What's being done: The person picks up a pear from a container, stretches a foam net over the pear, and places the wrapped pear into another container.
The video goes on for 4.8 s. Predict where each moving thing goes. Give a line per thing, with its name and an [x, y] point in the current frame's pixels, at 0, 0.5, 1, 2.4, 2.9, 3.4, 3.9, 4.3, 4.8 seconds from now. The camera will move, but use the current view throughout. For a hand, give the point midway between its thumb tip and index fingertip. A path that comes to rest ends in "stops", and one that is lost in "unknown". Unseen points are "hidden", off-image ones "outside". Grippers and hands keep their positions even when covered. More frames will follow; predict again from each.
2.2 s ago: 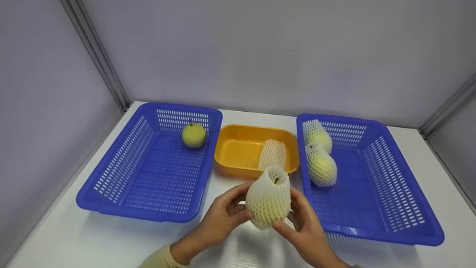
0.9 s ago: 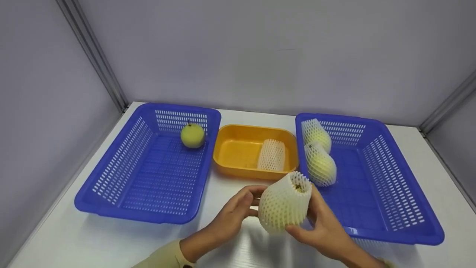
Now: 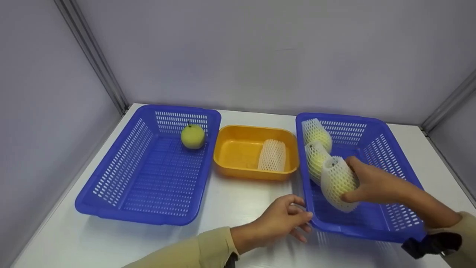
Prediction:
yellow pear in white foam net: [339, 185] [326, 194] stops
left hand: [311, 209] [311, 210] [311, 209] [303, 205] [263, 157] [192, 102] [190, 113] [196, 128] [198, 132]
right hand: [337, 179] [326, 191] [326, 191] [326, 181] [298, 167] [236, 186] [197, 212] [195, 216] [195, 216]

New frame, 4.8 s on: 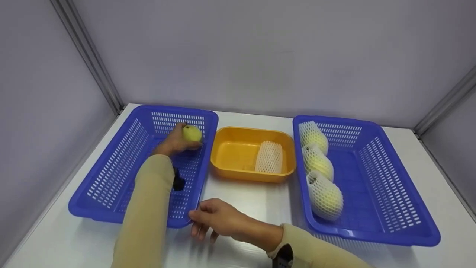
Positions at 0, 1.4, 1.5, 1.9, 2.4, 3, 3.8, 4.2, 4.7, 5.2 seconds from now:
yellow pear with stem: [191, 136] [187, 121] [190, 120] [209, 133] [237, 152] [250, 186] [254, 204] stops
left hand: [195, 134] [190, 115] [193, 116] [214, 129] [243, 146] [250, 179] [252, 199] [253, 197] [244, 185] [237, 173]
right hand: [192, 218] [216, 194] [222, 188] [238, 159] [246, 149] [259, 182] [259, 200] stops

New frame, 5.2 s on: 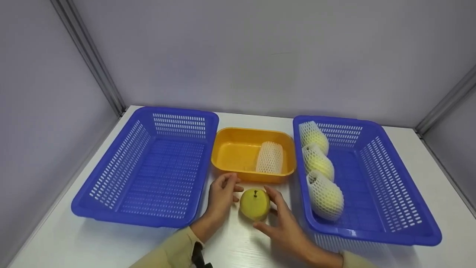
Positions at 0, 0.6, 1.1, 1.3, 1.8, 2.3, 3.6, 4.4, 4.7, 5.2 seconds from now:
white foam net sleeve: [270, 158] [270, 158] [270, 158] [270, 158] [270, 158] [264, 162] [259, 148] [244, 134] [238, 167] [237, 187]
left hand: [238, 173] [239, 173] [239, 172] [239, 172] [239, 172] [239, 172] [233, 173] [229, 159] [238, 161] [250, 170]
right hand: [259, 202] [259, 187] [269, 155] [271, 146] [266, 141] [265, 153] [268, 151] [263, 145] [257, 157] [254, 164]

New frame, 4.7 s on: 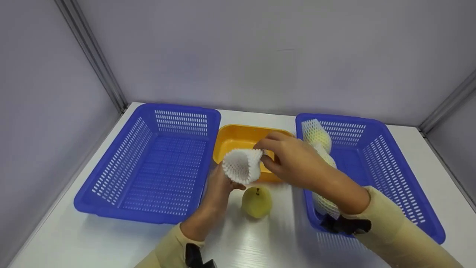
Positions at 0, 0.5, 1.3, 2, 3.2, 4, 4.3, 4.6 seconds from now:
white foam net sleeve: [242, 165] [240, 185] [247, 191] [262, 194] [258, 199] stops
left hand: [240, 159] [253, 167] [253, 172] [247, 174] [243, 186] [253, 190] [258, 198] [259, 199]
right hand: [260, 155] [257, 162] [262, 169] [265, 192] [274, 196] [263, 194] stops

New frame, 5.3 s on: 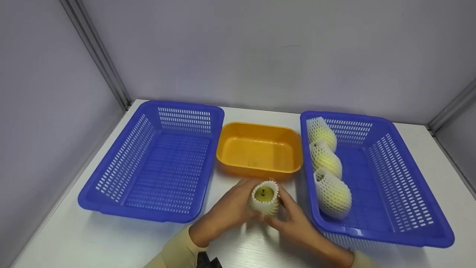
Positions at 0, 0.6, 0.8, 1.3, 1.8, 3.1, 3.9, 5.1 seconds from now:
yellow pear with stem: [264, 201] [263, 203] [264, 202] [263, 197] [268, 176] [273, 169] stops
white foam net sleeve: [265, 201] [264, 203] [264, 202] [264, 197] [269, 173] [274, 166] stops
left hand: [265, 198] [264, 202] [264, 201] [262, 195] [260, 169] [261, 165] [261, 162] [258, 160]
right hand: [268, 196] [266, 201] [267, 199] [268, 195] [277, 174] [289, 168] stops

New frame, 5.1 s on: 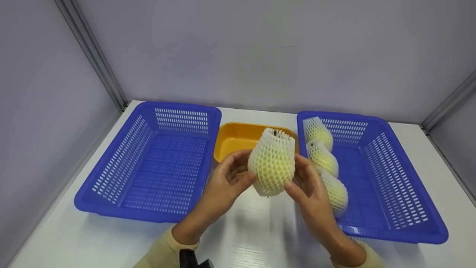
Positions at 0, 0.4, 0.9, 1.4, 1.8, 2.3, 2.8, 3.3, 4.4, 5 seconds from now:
yellow pear with stem: [271, 165] [273, 167] [273, 169] [271, 166] [271, 169] [277, 181] [279, 182] [283, 180] [336, 142] [353, 124]
white foam net sleeve: [272, 162] [273, 164] [273, 167] [271, 164] [271, 167] [276, 181] [278, 182] [283, 179] [337, 140] [353, 122]
left hand: [256, 159] [258, 161] [261, 163] [257, 161] [261, 164] [268, 177] [269, 176] [272, 173] [310, 214] [314, 217]
right hand: [286, 165] [286, 164] [283, 164] [285, 165] [281, 166] [282, 180] [283, 180] [283, 177] [337, 139] [354, 121]

